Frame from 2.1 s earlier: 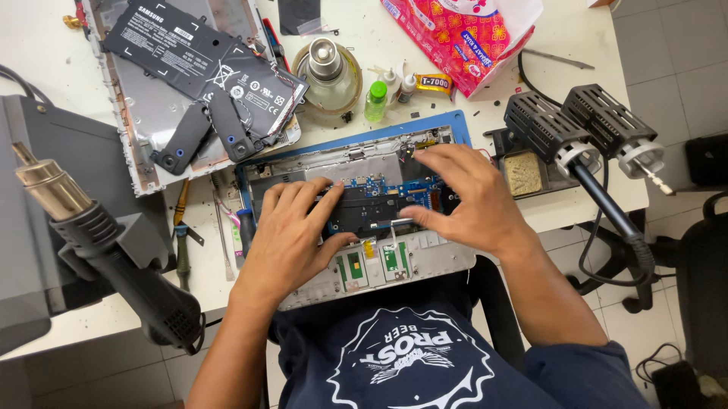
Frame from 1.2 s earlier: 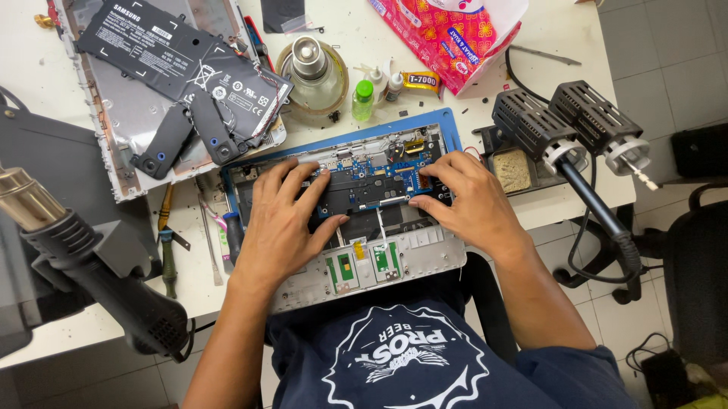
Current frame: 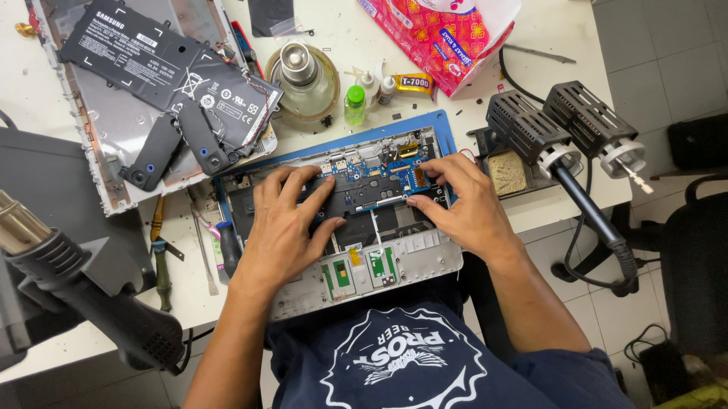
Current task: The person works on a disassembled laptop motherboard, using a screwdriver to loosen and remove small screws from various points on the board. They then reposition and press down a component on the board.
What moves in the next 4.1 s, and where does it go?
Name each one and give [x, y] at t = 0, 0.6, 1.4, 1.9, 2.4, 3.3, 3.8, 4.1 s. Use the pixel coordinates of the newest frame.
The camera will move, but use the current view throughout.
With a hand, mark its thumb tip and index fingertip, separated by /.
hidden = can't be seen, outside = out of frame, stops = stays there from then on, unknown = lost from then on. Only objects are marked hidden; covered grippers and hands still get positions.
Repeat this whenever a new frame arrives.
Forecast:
right hand: [412, 200]/[421, 168] [404, 200]/[413, 170] [411, 201]/[422, 170] [414, 202]/[427, 170] [410, 181]/[417, 164] [391, 155]/[391, 151] [388, 148]/[392, 148] [390, 144]/[395, 146]

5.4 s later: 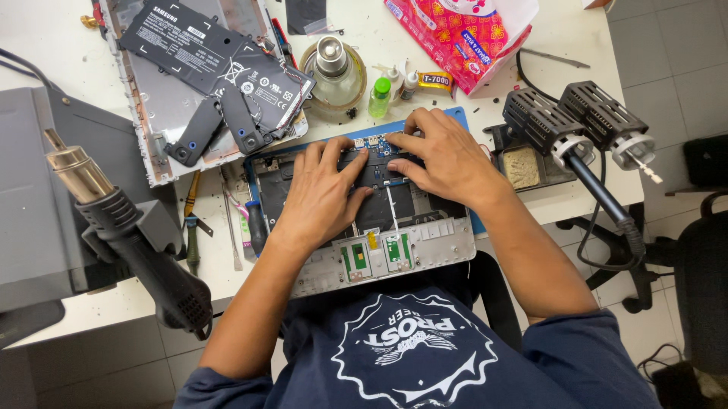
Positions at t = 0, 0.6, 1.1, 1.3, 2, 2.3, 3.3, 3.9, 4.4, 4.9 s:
blue laptop motherboard with black heatsink: [377, 164] [374, 161] [369, 163] [369, 165] [362, 166] [363, 165] [368, 161] [383, 160] stops
left hand: [367, 191]/[364, 154] [368, 193]/[357, 156] [356, 188]/[354, 162] [337, 184]/[340, 161] [352, 185]/[333, 156] [352, 185]/[349, 147] [357, 182]/[348, 150] [382, 181]/[367, 148] stops
right hand: [390, 161]/[391, 141] [389, 168]/[388, 138] [388, 181]/[390, 140] [387, 185]/[392, 141] [385, 180]/[389, 138] [384, 180]/[388, 139] [385, 185]/[386, 134] [442, 173]/[451, 145] [445, 164]/[446, 160] [440, 172]/[445, 157]

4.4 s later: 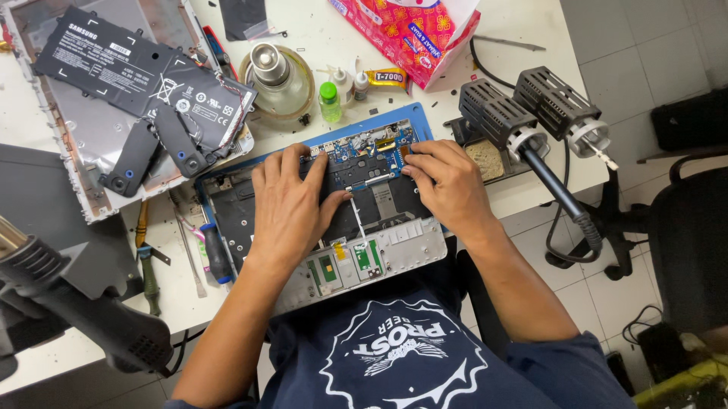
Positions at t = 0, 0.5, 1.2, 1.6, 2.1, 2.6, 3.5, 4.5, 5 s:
left hand: [346, 192]/[323, 157] [345, 190]/[322, 156] [342, 195]/[325, 158] [345, 195]/[332, 157] [335, 202]/[310, 159] [334, 200]/[313, 162] [335, 203]/[322, 162] [335, 199]/[324, 158] [332, 198]/[325, 157]
right hand: [405, 164]/[406, 160] [399, 173]/[403, 158] [386, 174]/[399, 141] [386, 175]/[398, 138] [387, 178]/[406, 134] [383, 172]/[405, 132] [382, 183]/[407, 139] [387, 175]/[418, 132] [385, 177]/[414, 132]

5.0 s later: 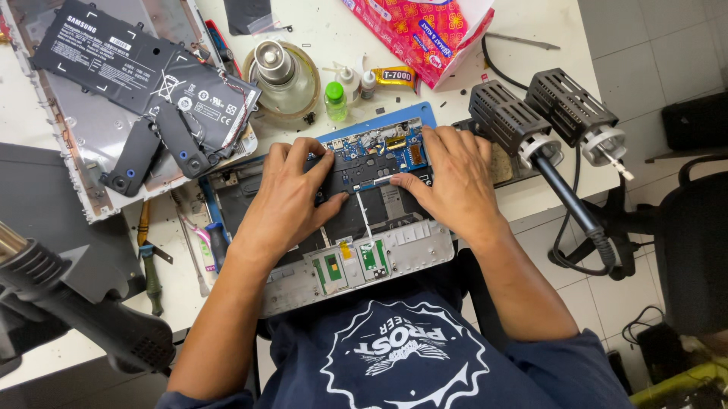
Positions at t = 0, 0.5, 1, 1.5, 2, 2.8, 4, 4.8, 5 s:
blue laptop motherboard with black heatsink: [353, 166] [352, 166] [346, 168] [336, 169] [333, 170] [319, 179] [314, 175] stops
left hand: [338, 199]/[332, 157] [340, 195]/[332, 156] [340, 195]/[324, 163] [335, 192]/[313, 157] [333, 195]/[312, 157] [286, 195]/[284, 170] [291, 191]/[283, 160] [265, 207]/[277, 183] [277, 211]/[285, 188]
right hand: [393, 179]/[423, 132] [389, 179]/[423, 132] [390, 181]/[421, 134] [352, 187]/[349, 168] [353, 186]/[346, 171] [327, 182]/[302, 164] [321, 198]/[308, 170] [322, 199]/[312, 176] [331, 197]/[324, 178]

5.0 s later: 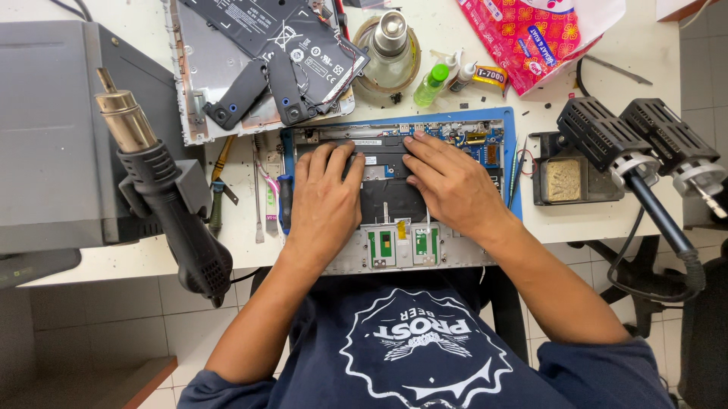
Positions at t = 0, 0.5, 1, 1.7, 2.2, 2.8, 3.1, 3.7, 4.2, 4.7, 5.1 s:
blue laptop motherboard with black heatsink: [389, 155] [415, 156] [424, 155] [425, 156] [431, 156] [433, 153] [432, 152] [450, 165] [459, 164] stops
silver laptop keyboard chassis: [398, 203] [398, 203] [398, 203] [398, 203] [398, 205] [404, 201] [406, 206] [422, 214] [428, 214] stops
left hand: [349, 178]/[362, 159] [375, 178]/[389, 156] [403, 184]/[418, 166] [421, 185]/[427, 164] [433, 182]/[429, 157] [436, 193]/[431, 149] [443, 195]/[434, 144] [445, 200]/[439, 149] [478, 188]/[488, 123] [519, 192]/[548, 143] [520, 192]/[552, 143]
right hand: [405, 176]/[401, 157] [419, 199]/[425, 169] [464, 183]/[479, 160] [499, 151]/[497, 135] [513, 156]/[502, 138] [481, 168]/[522, 130] [495, 152]/[522, 128] [517, 152]/[517, 141] [519, 156]/[518, 144] [518, 164]/[528, 138] [508, 166]/[523, 138]

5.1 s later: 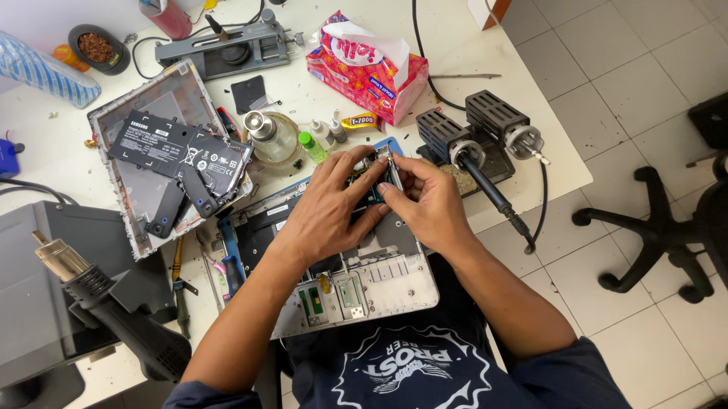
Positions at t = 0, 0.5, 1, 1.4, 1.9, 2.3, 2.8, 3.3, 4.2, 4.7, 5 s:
left hand: [387, 204]/[390, 159] [382, 201]/[377, 156] [380, 198]/[371, 154] [379, 200]/[374, 161] [380, 198]/[383, 159] [387, 200]/[383, 158] [377, 203]/[365, 181] [363, 199]/[354, 175] [337, 219]/[328, 188] [336, 217]/[329, 188] [333, 207]/[324, 181]
right hand: [383, 186]/[391, 159] [391, 193]/[388, 153] [398, 192]/[392, 154] [401, 190]/[394, 154] [400, 191]/[393, 160] [402, 191]/[393, 160] [396, 180]/[397, 162] [388, 178]/[396, 162] [391, 197]/[394, 167] [390, 191]/[392, 167] [385, 179]/[387, 164]

